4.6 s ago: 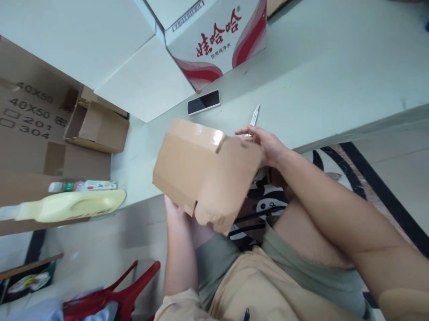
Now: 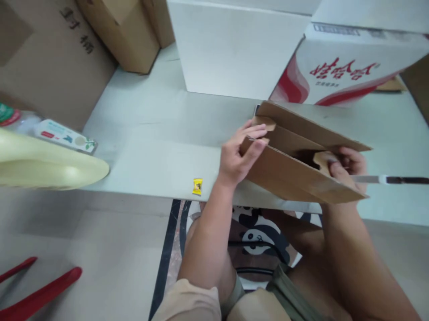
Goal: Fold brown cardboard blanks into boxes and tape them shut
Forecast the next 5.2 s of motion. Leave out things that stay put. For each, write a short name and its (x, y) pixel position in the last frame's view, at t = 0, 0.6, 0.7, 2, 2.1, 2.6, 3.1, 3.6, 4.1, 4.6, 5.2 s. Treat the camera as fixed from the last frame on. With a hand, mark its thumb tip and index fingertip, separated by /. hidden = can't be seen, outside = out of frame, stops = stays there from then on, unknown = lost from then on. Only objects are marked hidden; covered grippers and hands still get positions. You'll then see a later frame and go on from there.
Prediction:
brown cardboard box: (305, 156) (351, 168) (353, 171) (322, 122) (343, 120) (369, 155) (344, 173) (347, 169) (348, 167) (346, 167) (339, 165)
white utility knife: (382, 179) (411, 201) outside (382, 205) (400, 208) outside (424, 201) (422, 163) outside outside outside
left hand: (262, 143)/(270, 135) (279, 143)/(264, 121) (278, 145)/(265, 120) (255, 141)/(251, 141) (262, 138)/(263, 146) (292, 181)/(275, 189) (293, 165)/(299, 148) (299, 164)/(302, 146) (301, 164)/(300, 145) (302, 165)/(298, 145) (294, 164)/(298, 145)
right hand: (327, 162)/(334, 152) (357, 179)/(350, 174) (356, 186)/(353, 178) (330, 187)/(337, 157) (340, 189)/(354, 158) (378, 184)/(366, 171) (371, 180)/(358, 178) (402, 176)/(405, 168) (391, 219)/(386, 219) (391, 211)/(385, 220) (393, 214)/(382, 218)

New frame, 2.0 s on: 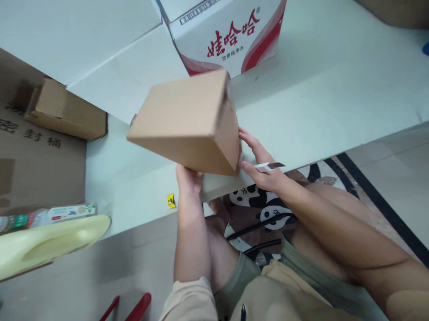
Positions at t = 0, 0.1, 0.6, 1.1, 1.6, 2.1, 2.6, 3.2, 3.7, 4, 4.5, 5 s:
brown cardboard box: (191, 123) (198, 116) (234, 132) (219, 158) (222, 153) (223, 150) (224, 150) (223, 149) (223, 148) (222, 148) (218, 153) (207, 165)
white utility knife: (267, 167) (274, 165) (311, 138) (298, 146) (294, 107) (287, 183) (287, 185) (297, 188) (308, 187) (299, 185) (298, 145) (264, 136)
left hand: (184, 151)/(189, 149) (184, 147)/(200, 148) (231, 167)/(229, 178) (197, 165)/(204, 145) (205, 161)/(207, 140) (206, 160)/(207, 140) (206, 160)/(208, 140) (205, 160)/(208, 140) (205, 159)/(209, 144) (204, 160)/(207, 145) (199, 162)/(200, 148) (167, 176)/(173, 173)
right hand: (239, 166)/(235, 136) (245, 164)/(240, 133) (275, 143)/(260, 136) (271, 142)/(260, 145) (293, 124)/(294, 114) (263, 181)/(259, 183) (267, 172)/(258, 184) (270, 173)/(261, 182) (280, 175)/(273, 185) (274, 177)/(265, 185) (253, 163)/(248, 151) (256, 157)/(254, 135)

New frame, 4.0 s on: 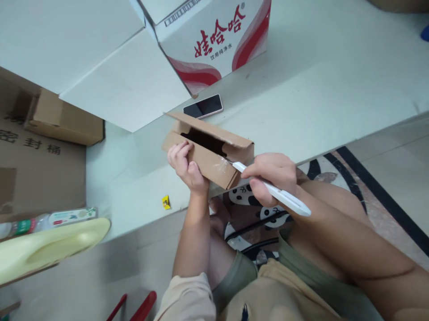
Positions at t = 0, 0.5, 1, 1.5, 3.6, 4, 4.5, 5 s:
brown cardboard box: (210, 150) (208, 153) (198, 164) (201, 150) (197, 134) (224, 146) (366, 89) outside
white utility knife: (271, 189) (283, 144) (254, 136) (251, 129) stops
left hand: (191, 162)/(194, 147) (187, 165)/(188, 150) (157, 180)/(164, 176) (158, 173)/(167, 169) (164, 165)/(164, 158) (170, 178)/(174, 171) (154, 177)/(156, 166) (159, 168)/(161, 158)
right hand: (255, 179)/(247, 187) (242, 164)/(237, 151) (248, 156)/(245, 134) (229, 168)/(224, 149) (259, 124)/(238, 128) (245, 144)/(242, 144) (351, 157)/(371, 152) (304, 70)/(301, 73)

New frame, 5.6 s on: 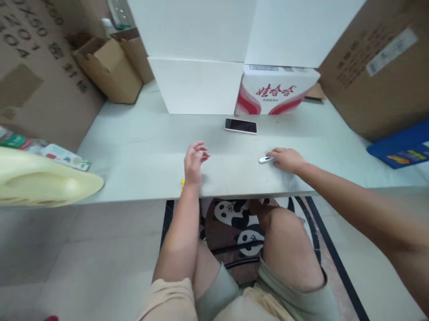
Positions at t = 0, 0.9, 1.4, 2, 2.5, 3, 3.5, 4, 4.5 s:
brown cardboard box: (111, 71) (111, 71) (142, 93) (183, 120) (254, 154) (251, 156) (245, 165) (248, 165) (255, 165)
white utility knife: (269, 159) (136, 124) (141, 118) (151, 107) (268, 135) (324, 141) (391, 149) (382, 155) (386, 151)
left hand: (201, 151)/(202, 144) (142, 156)/(151, 154) (133, 150)/(146, 146) (120, 159)/(121, 155) (206, 141)/(214, 131) (237, 134)/(236, 135) (247, 157)/(232, 144) (250, 160)/(245, 151) (270, 161)/(264, 149)
right hand: (274, 161)/(266, 158) (155, 127)/(159, 130) unknown

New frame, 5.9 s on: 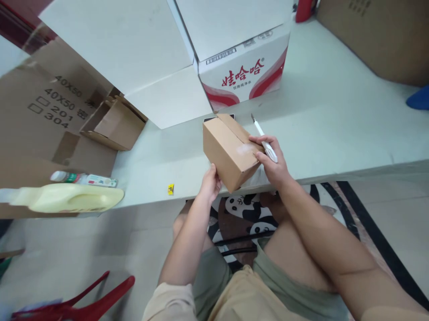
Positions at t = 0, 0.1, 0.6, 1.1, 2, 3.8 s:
brown cardboard box: (232, 152) (232, 151) (220, 164) (224, 162) (226, 158) (200, 162)
white utility knife: (264, 140) (264, 139) (251, 148) (258, 183) (248, 196) (268, 153)
left hand: (214, 161)/(221, 160) (214, 161)/(210, 155) (217, 135)/(217, 124) (217, 134)/(217, 124) (218, 134)/(219, 125) (173, 154)/(181, 158)
right hand: (253, 154)/(256, 143) (253, 154)/(256, 143) (239, 168)/(239, 153) (240, 186)/(237, 182) (231, 196)/(228, 204) (238, 175)/(230, 165)

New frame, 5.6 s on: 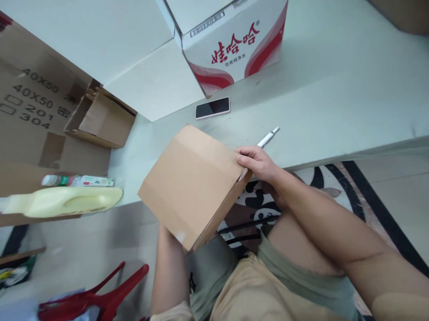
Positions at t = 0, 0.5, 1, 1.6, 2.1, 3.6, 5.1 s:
brown cardboard box: (194, 185) (216, 193) (225, 186) (212, 141) (385, 16) hidden hidden
brown cardboard box: (101, 119) (101, 119) (101, 119) (101, 119) (101, 119) (101, 119) (238, 141)
white utility knife: (267, 138) (267, 138) (267, 138) (267, 138) (267, 138) (118, 143) (252, 148)
right hand: (232, 159)/(235, 167) (230, 159)/(224, 156) (247, 126)/(239, 141) (237, 143)/(245, 143) (382, 79)/(410, 68) (114, 155)/(108, 153) (219, 147)/(224, 131)

